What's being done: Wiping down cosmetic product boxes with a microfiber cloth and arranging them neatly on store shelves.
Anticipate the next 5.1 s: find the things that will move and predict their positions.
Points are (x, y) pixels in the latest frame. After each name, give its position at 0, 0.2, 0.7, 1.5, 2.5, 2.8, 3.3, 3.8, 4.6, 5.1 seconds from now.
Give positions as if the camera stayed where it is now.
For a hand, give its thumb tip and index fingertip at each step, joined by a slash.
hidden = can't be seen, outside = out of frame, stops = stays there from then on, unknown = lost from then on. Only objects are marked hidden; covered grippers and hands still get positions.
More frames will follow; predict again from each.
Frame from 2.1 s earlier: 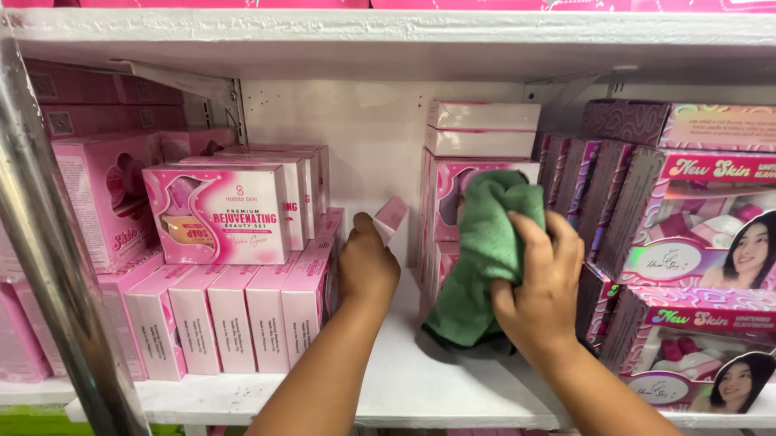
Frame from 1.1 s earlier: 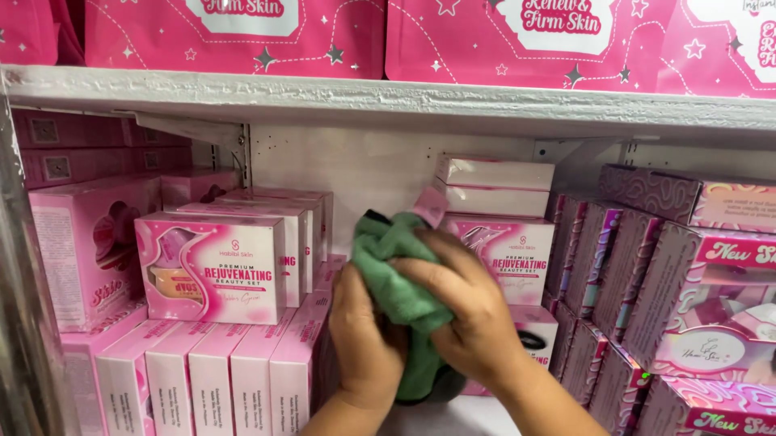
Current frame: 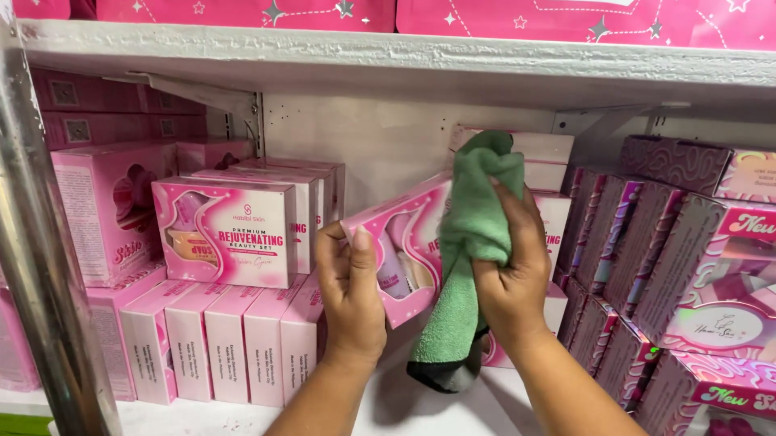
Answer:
green microfiber cloth: (470, 254) (411, 282) (420, 266) (472, 270) (431, 340) (439, 350) (430, 340) (563, 263) (523, 334) (516, 300)
pink and white Rejuvenating beauty set box: (410, 248) (404, 214) (404, 201) (413, 222) (469, 225) (453, 222) (413, 213) (449, 228) (511, 249) (488, 247)
left hand: (359, 238)/(361, 228) (329, 241)/(346, 236) (354, 223)/(400, 214) (344, 226)/(353, 221) (373, 234)/(406, 236) (357, 234)/(376, 223) (332, 232)/(341, 218) (368, 222)/(372, 214) (462, 231)/(442, 218) (454, 235)/(411, 202)
right hand: (479, 240)/(495, 184) (402, 305)/(391, 243) (417, 293)/(427, 233) (471, 255)/(473, 206) (447, 266)/(442, 236) (454, 262)/(444, 254) (437, 276)/(420, 258) (578, 253)/(590, 225) (527, 357)/(549, 285) (527, 323)/(539, 261)

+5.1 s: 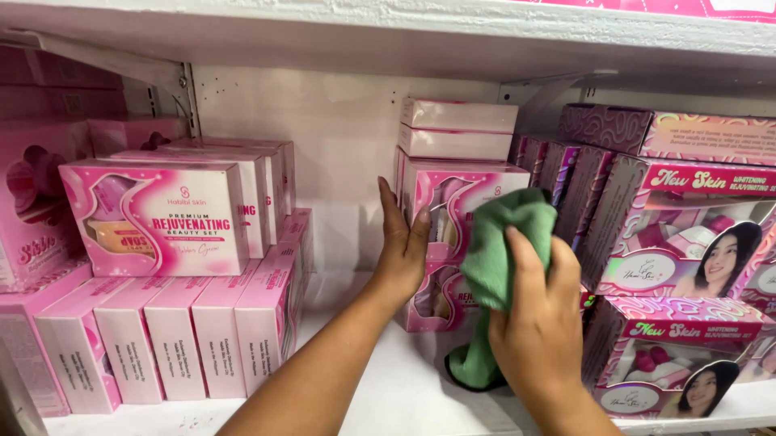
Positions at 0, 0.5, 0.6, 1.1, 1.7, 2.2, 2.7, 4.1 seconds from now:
green microfiber cloth: (497, 272) (488, 279) (488, 278) (488, 279) (490, 278) (444, 289) (414, 315) (340, 274)
pink and white Rejuvenating beauty set box: (267, 321) (267, 321) (267, 321) (267, 321) (267, 321) (267, 321) (238, 334) (256, 320)
left hand: (427, 211)/(379, 179) (442, 218)/(406, 183) (438, 222)/(407, 190) (407, 196)/(433, 205) (393, 202)/(386, 197) (328, 297)/(281, 247) (335, 326)/(323, 269) (315, 295)/(209, 250)
right hand: (507, 294)/(520, 231) (503, 293)/(506, 227) (502, 296)/(505, 227) (490, 299)/(502, 230) (487, 297)/(509, 235) (452, 301)/(470, 231) (431, 323)/(429, 246) (351, 299)/(332, 241)

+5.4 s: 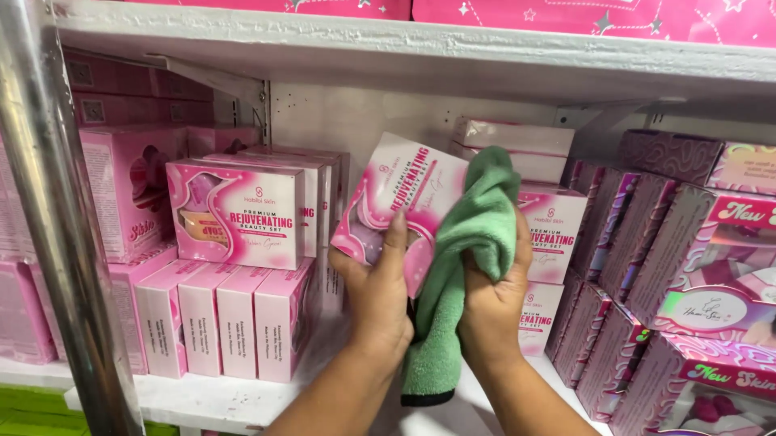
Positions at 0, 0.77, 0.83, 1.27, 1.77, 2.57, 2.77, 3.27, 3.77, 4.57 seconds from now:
green microfiber cloth: (466, 264) (492, 275) (497, 275) (446, 380) (484, 206) (579, 328) (670, 307) (704, 349) (689, 338) (407, 247)
pink and white Rejuvenating beauty set box: (398, 212) (435, 216) (436, 215) (435, 244) (462, 297) (453, 263) (489, 289) (515, 323) (515, 323) (524, 314)
pink and white Rejuvenating beauty set box: (332, 279) (332, 279) (332, 279) (332, 279) (332, 279) (332, 279) (332, 279) (332, 279) (332, 279) (345, 245)
left hand: (398, 221)/(353, 217) (403, 215)/(415, 205) (399, 214)/(424, 210) (372, 202)/(403, 208) (416, 224)/(409, 210) (412, 224)/(405, 227) (449, 255)/(429, 247) (491, 298)/(447, 274) (495, 318)/(432, 262) (375, 255)/(365, 216)
right hand: (464, 255)/(504, 209) (530, 239)/(531, 201) (533, 246)/(523, 213) (444, 273)/(435, 253) (504, 267)/(491, 268) (618, 275)/(615, 233) (722, 305)/(750, 246) (766, 328)/outside (732, 330)/(775, 315) (432, 250)/(442, 180)

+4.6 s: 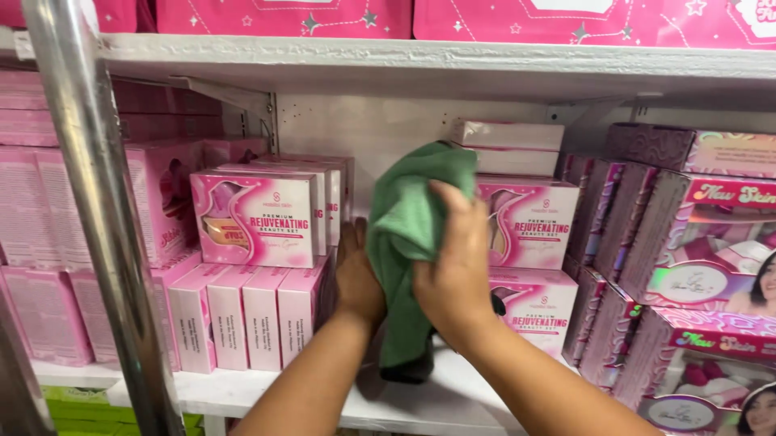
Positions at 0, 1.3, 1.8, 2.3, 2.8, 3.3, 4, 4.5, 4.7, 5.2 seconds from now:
green microfiber cloth: (410, 248) (407, 263) (397, 251) (397, 260) (430, 246) (421, 227) (408, 265) (412, 265) (396, 291) (405, 268)
pink and white Rejuvenating beauty set box: (352, 248) (379, 232) (366, 228) (376, 209) (395, 233) (389, 207) (378, 185) (380, 191) (378, 187) (371, 190)
left hand: (379, 257)/(369, 220) (383, 241)/(362, 224) (368, 222)/(360, 230) (363, 218)/(350, 210) (415, 241)/(381, 209) (373, 239)/(344, 209) (386, 224)/(335, 207) (371, 225)/(315, 198) (377, 229)/(308, 199) (350, 225)/(284, 197)
right hand: (434, 250)/(440, 185) (418, 257)/(432, 209) (402, 264)/(404, 213) (398, 270)/(407, 224) (439, 251)/(425, 206) (417, 243)/(439, 191) (411, 267)/(436, 211) (422, 248)/(456, 204) (403, 258)/(422, 219) (426, 235)/(432, 209)

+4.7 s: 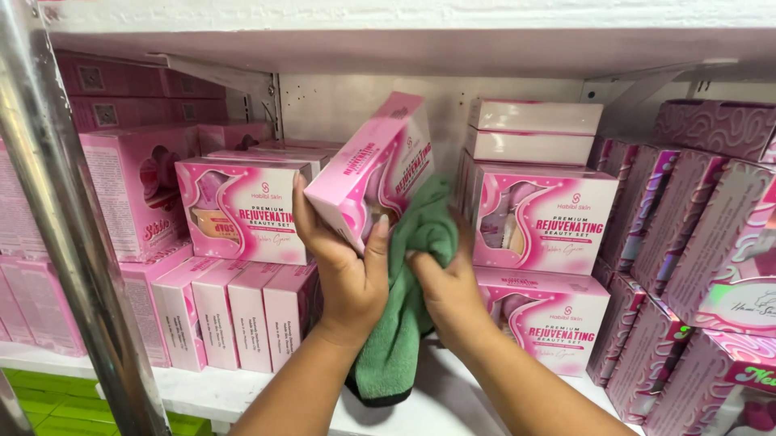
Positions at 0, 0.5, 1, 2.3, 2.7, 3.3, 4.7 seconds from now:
green microfiber cloth: (405, 291) (416, 264) (515, 289) outside (701, 356) (565, 344) (552, 276)
pink and white Rejuvenating beauty set box: (376, 170) (366, 172) (448, 234) (535, 314) (537, 339) (500, 340) (524, 338)
left hand: (379, 221)/(295, 183) (344, 215)/(263, 181) (388, 212)/(385, 177) (483, 298)/(458, 246) (503, 347)/(462, 289) (517, 375)/(456, 259) (469, 227)/(485, 232)
right hand: (413, 253)/(438, 207) (440, 227)/(450, 195) (518, 196)/(485, 185) outside unknown

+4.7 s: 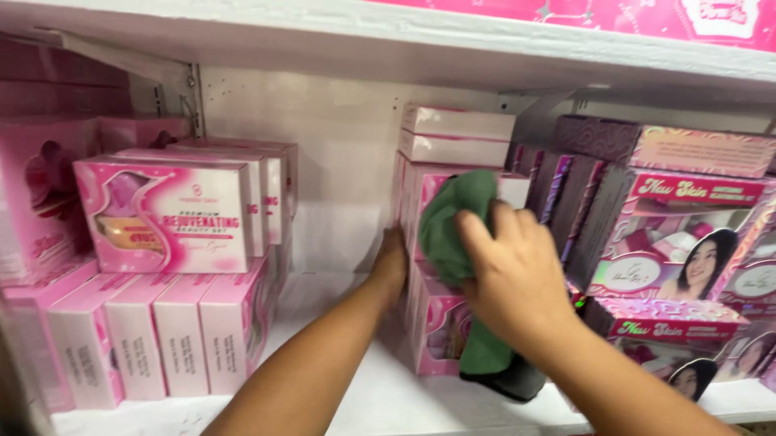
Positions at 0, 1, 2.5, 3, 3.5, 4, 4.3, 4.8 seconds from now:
green microfiber cloth: (467, 266) (470, 270) (474, 263) (352, 262) (341, 290) (345, 353) (327, 374) (333, 287)
left hand: (394, 226)/(409, 230) (391, 212)/(397, 224) (394, 210)/(412, 217) (295, 140)/(284, 93) (274, 166)/(273, 117) (318, 187)/(318, 137) (322, 191)/(323, 139) (224, 171)/(225, 127)
right hand: (471, 274)/(463, 214) (468, 268)/(468, 215) (475, 262)/(492, 207) (376, 246)/(376, 180) (281, 276)/(300, 247) (286, 360)/(277, 331) (327, 420)/(289, 361) (301, 278)/(314, 261)

